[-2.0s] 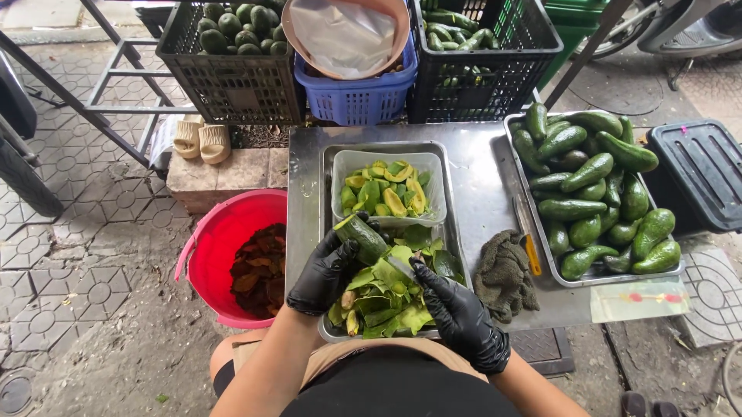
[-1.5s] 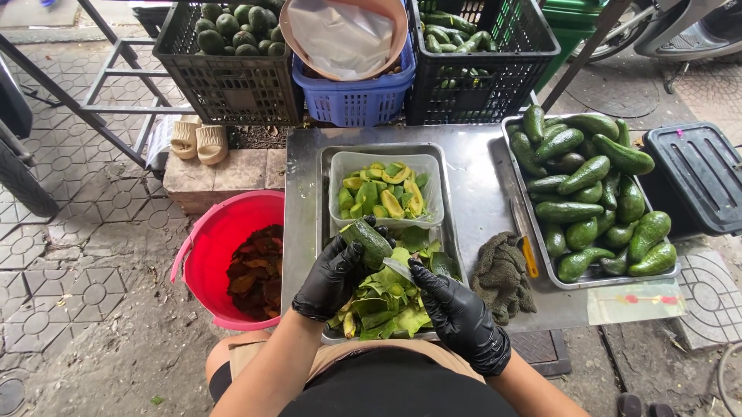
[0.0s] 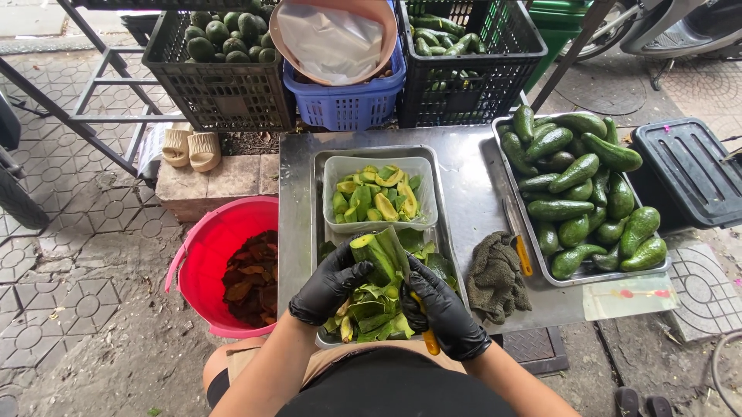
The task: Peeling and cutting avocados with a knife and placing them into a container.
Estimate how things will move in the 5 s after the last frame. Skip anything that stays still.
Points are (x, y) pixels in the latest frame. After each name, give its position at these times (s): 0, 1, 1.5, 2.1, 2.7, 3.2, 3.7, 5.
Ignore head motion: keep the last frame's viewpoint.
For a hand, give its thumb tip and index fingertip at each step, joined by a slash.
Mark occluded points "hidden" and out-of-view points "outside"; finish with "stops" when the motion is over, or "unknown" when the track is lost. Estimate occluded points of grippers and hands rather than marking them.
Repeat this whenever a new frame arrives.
knife with orange handle: (415, 295) (430, 284) (384, 266) (408, 281) (398, 264) (396, 262) (406, 256) (399, 253)
left hand: (368, 266)/(375, 237) (365, 258)/(384, 252) (360, 249)/(367, 234) (363, 250)/(366, 233) (373, 263)/(373, 235) (379, 260)/(382, 239) (364, 255)/(386, 256) (370, 254)/(367, 237)
right hand: (411, 283)/(398, 258) (426, 274)/(419, 255) (398, 286)/(398, 250) (408, 281)/(401, 254) (406, 285)/(397, 255) (403, 284)/(397, 260) (411, 274)/(406, 256) (406, 279)/(402, 256)

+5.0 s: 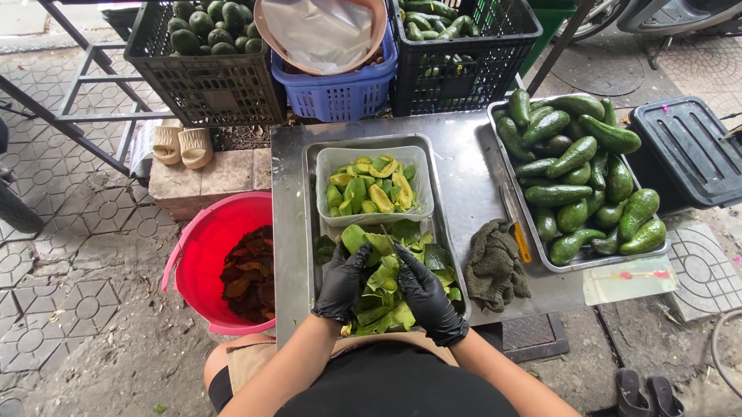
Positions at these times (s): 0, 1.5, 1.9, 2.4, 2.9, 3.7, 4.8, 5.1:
green avocado: (363, 243) (354, 178) (354, 169) (357, 171) (365, 167) (374, 161) stops
knife with orange handle: (394, 248) (393, 234) (400, 179) (379, 171) (380, 162) (380, 150) stops
left hand: (365, 250)/(362, 233) (353, 178)/(358, 169) (352, 167)/(357, 158) (360, 169)/(363, 160) (364, 178)/(366, 158) (374, 160)/(367, 155) (367, 162)/(361, 151) (368, 163)/(366, 148)
right hand: (402, 274)/(397, 251) (383, 196)/(373, 185) (399, 184)/(399, 166) (370, 178)/(371, 163) (370, 172)/(371, 163) (382, 165)/(385, 153) (374, 169)/(383, 162) (371, 164)/(378, 159)

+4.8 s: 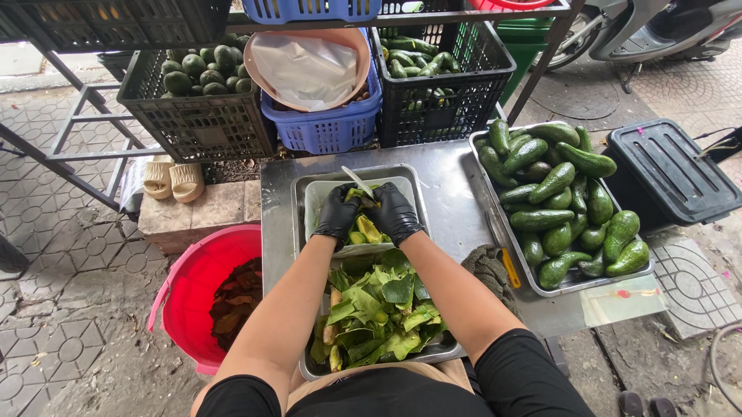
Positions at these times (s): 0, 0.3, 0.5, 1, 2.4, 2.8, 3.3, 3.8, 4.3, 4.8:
knife with orange handle: (364, 188) (367, 184) (377, 187) (393, 250) hidden hidden hidden hidden hidden hidden
left hand: (357, 197)/(351, 186) (358, 198)/(356, 183) (357, 201)/(358, 184) (341, 202)/(339, 183) (344, 234)/(342, 224) (344, 236)/(335, 232) (327, 235)/(320, 231) (322, 240)/(315, 229) (316, 241)/(309, 231) (320, 242)/(315, 232)
right hand: (364, 205)/(373, 197) (361, 201)/(368, 194) (365, 201)/(369, 195) (387, 259)/(386, 255) (389, 222)/(374, 211) (407, 221)/(392, 213) (381, 217)/(362, 209) (373, 230)/(350, 221) (380, 235)/(359, 232) (418, 227)/(402, 228)

